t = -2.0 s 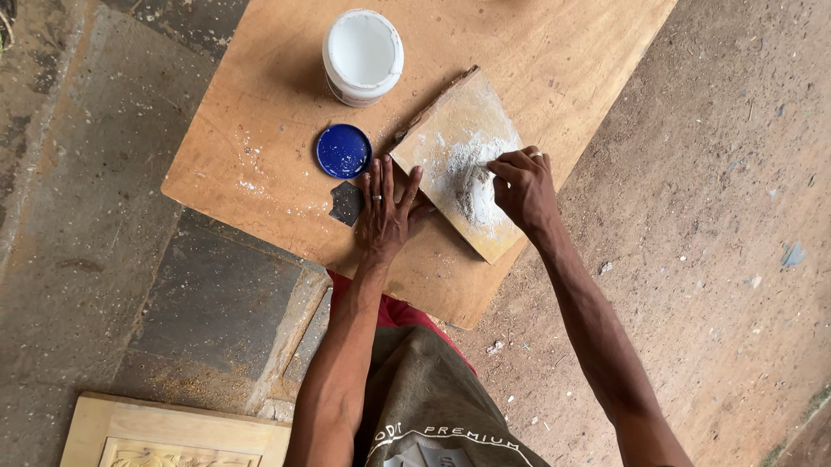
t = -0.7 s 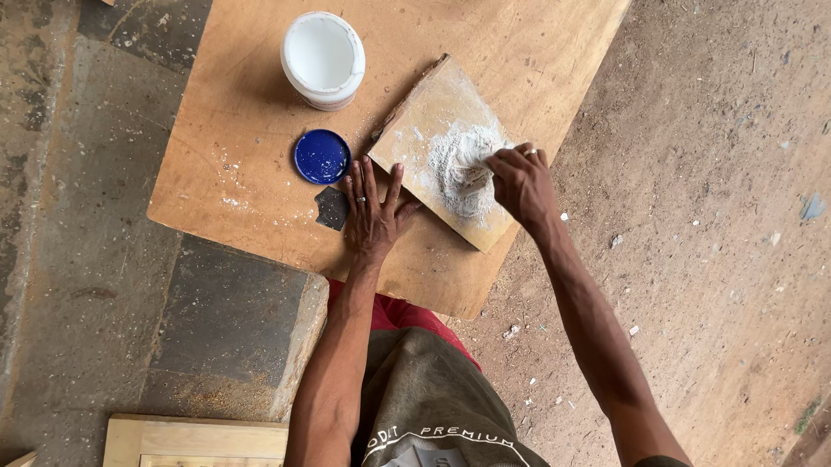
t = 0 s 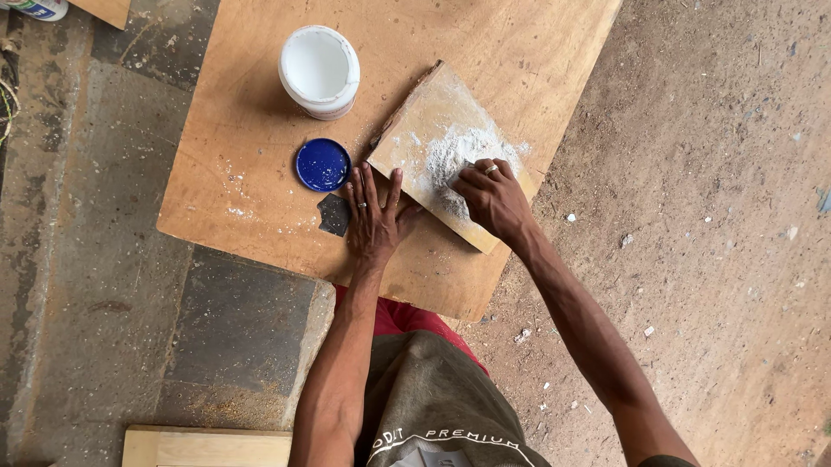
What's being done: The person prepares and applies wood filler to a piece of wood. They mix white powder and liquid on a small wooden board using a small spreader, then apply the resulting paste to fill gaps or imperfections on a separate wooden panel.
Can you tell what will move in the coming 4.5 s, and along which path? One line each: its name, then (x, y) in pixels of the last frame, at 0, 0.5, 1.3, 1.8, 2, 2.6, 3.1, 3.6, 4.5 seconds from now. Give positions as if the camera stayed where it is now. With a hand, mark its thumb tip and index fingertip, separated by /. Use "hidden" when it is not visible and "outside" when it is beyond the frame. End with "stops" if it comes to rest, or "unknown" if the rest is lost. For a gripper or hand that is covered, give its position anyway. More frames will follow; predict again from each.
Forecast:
brownish putty spreader: (461, 175) (490, 171) (500, 184) (499, 190) (499, 191) (449, 187) (464, 189) (481, 181) (506, 180)
right hand: (464, 189)/(452, 185) (505, 170)/(495, 165) (510, 184)/(506, 183) (507, 195)/(502, 194) (504, 194)/(499, 184) (469, 200)/(444, 196) (472, 198)/(461, 195) (487, 181)/(483, 179) (510, 200)/(509, 186)

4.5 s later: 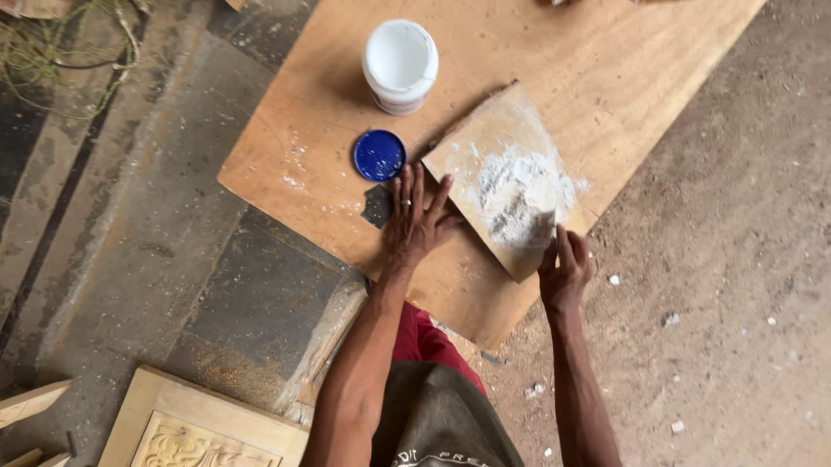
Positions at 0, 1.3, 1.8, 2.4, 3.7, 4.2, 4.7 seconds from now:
round blue jar lid: (379, 154) (364, 159) (443, 101) (457, 61) hidden hidden hidden
left hand: (461, 220)/(448, 177) (348, 159)/(335, 132) (379, 137)/(396, 119) (242, 288)/(260, 283) (16, 202)/(38, 171) (129, 197)/(142, 222) (131, 199)/(149, 216)
right hand: (555, 244)/(557, 230) (477, 245)/(516, 212) (384, 147)/(420, 65) (416, 98)/(433, 24) (155, 129)/(163, 159) outside outside

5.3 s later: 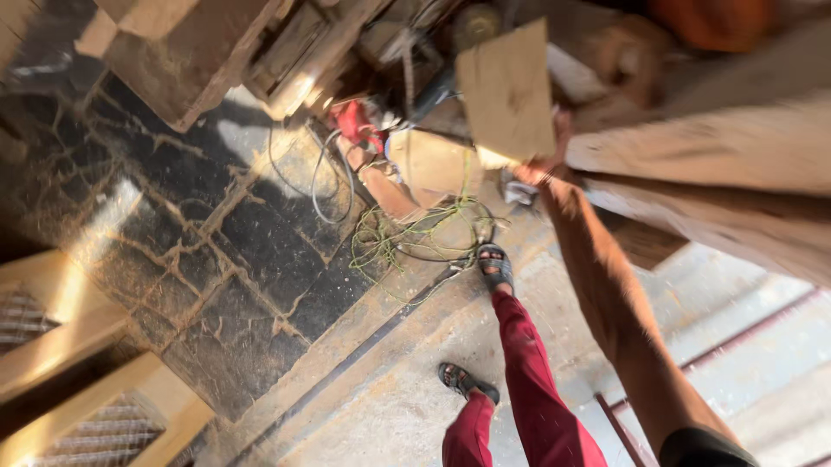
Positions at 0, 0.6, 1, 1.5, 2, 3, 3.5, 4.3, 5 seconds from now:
small cracked wooden offcut: (506, 93) (455, 463) outside outside outside outside outside outside outside
left hand: (378, 393)/(376, 379) (447, 423)/(446, 410) outside outside outside outside outside outside outside
right hand: (551, 125)/(511, 118) outside outside outside outside outside outside outside outside

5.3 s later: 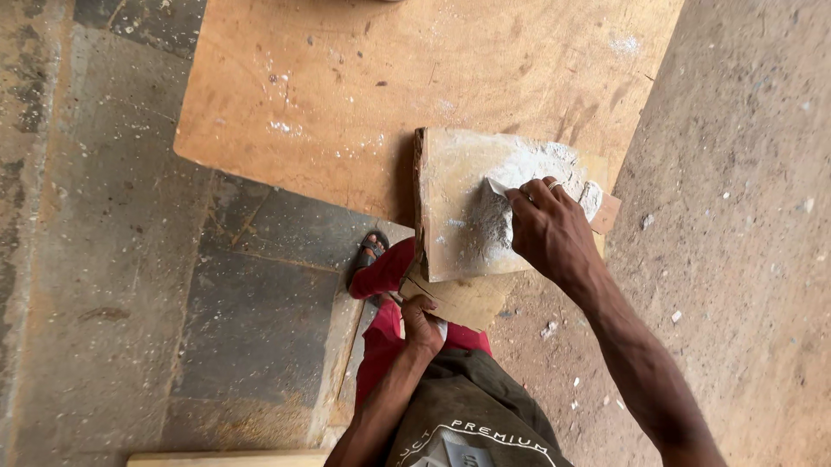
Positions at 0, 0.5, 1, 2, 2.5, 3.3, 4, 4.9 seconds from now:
dark metal scraper blade: (499, 188) (482, 286) (471, 319) (472, 309) (514, 249) (495, 302) (456, 237) (494, 345)
small cracked wooden offcut: (461, 293) (461, 279) (459, 269) (451, 267) (456, 258) (452, 259) (452, 258) (385, 314)
left hand: (429, 303)/(425, 279) (444, 279)/(437, 257) (443, 265)/(438, 253) (434, 254)/(429, 258) (437, 249)/(429, 257) (437, 247)/(426, 257) (429, 250)/(425, 251) (354, 323)/(351, 292)
right hand: (522, 204)/(509, 194) (519, 207)/(507, 211) (507, 223)/(501, 236) (489, 227)/(472, 220) (525, 183)/(519, 195) (490, 218)/(479, 222) (469, 166)/(457, 169) (481, 269)/(475, 261)

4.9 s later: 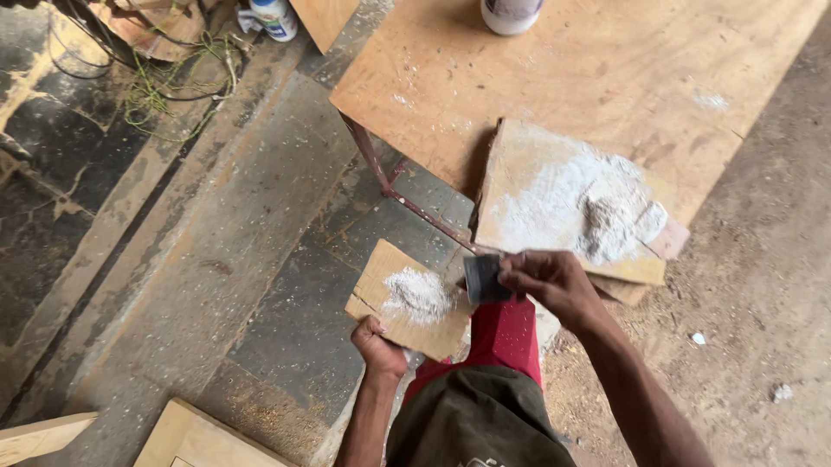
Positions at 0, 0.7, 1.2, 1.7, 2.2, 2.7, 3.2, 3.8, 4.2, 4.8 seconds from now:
large wooden mixing board with bark edge: (571, 208) (571, 208) (571, 208) (571, 208) (571, 208) (571, 208) (556, 231) (547, 194) (545, 188) (561, 185)
brownish putty spreader: (661, 231) (661, 231) (661, 231) (661, 231) (661, 231) (661, 231) (653, 257) (601, 262) (584, 249) (613, 218)
dark metal scraper blade: (487, 278) outside (665, 65) (612, 103) (612, 121) (601, 125) stops
small cracked wooden offcut: (410, 301) (493, 169) (561, 129) (567, 103) (572, 96) stops
left hand: (383, 324)/(389, 299) (460, 233)/(453, 240) (511, 165)/(496, 169) (531, 133)/(526, 133) (511, 138)/(508, 137) (437, 304)/(428, 213) (470, 323)/(471, 230) (427, 273)/(486, 206) (422, 268)/(486, 210) (451, 252)/(507, 190)
right hand: (506, 279)/(502, 273) (566, 139)/(577, 96) (659, 139)/(653, 143) (610, 154)/(604, 158) (607, 162)/(602, 166) (619, 293)/(615, 287) (633, 288)/(635, 292) (585, 296)/(578, 313) (578, 300)/(568, 298) (590, 272)/(591, 259)

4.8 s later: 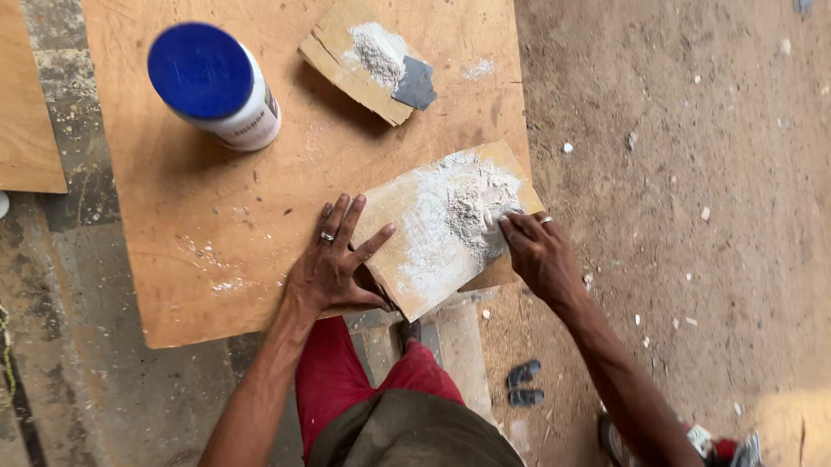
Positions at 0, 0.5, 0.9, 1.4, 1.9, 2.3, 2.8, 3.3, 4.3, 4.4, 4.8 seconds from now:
large wooden mixing board with bark edge: (444, 227) (463, 267) (476, 267) (476, 267) (476, 267) (476, 267) (457, 207) (452, 216) stops
brownish putty spreader: (508, 215) (516, 269) (533, 266) (510, 215) (542, 227) (580, 207) (557, 256) (511, 257) (529, 258) (519, 271) (531, 263)
left hand: (385, 312)/(393, 229) (395, 306)/(408, 234) (397, 307)/(406, 234) (397, 305)/(409, 233) (411, 294)/(393, 228) (436, 278)/(376, 227) (379, 226)/(339, 199) (384, 225)/(347, 209) stops
right hand: (511, 236)/(504, 223) (509, 234)/(497, 244) (526, 229)/(513, 227) (514, 174)/(501, 179) (539, 194)/(533, 185) (577, 175)/(574, 155) (541, 223)/(537, 214) (504, 219)/(485, 232) (520, 217)/(504, 231) (511, 231)/(493, 247) (527, 214)/(516, 220)

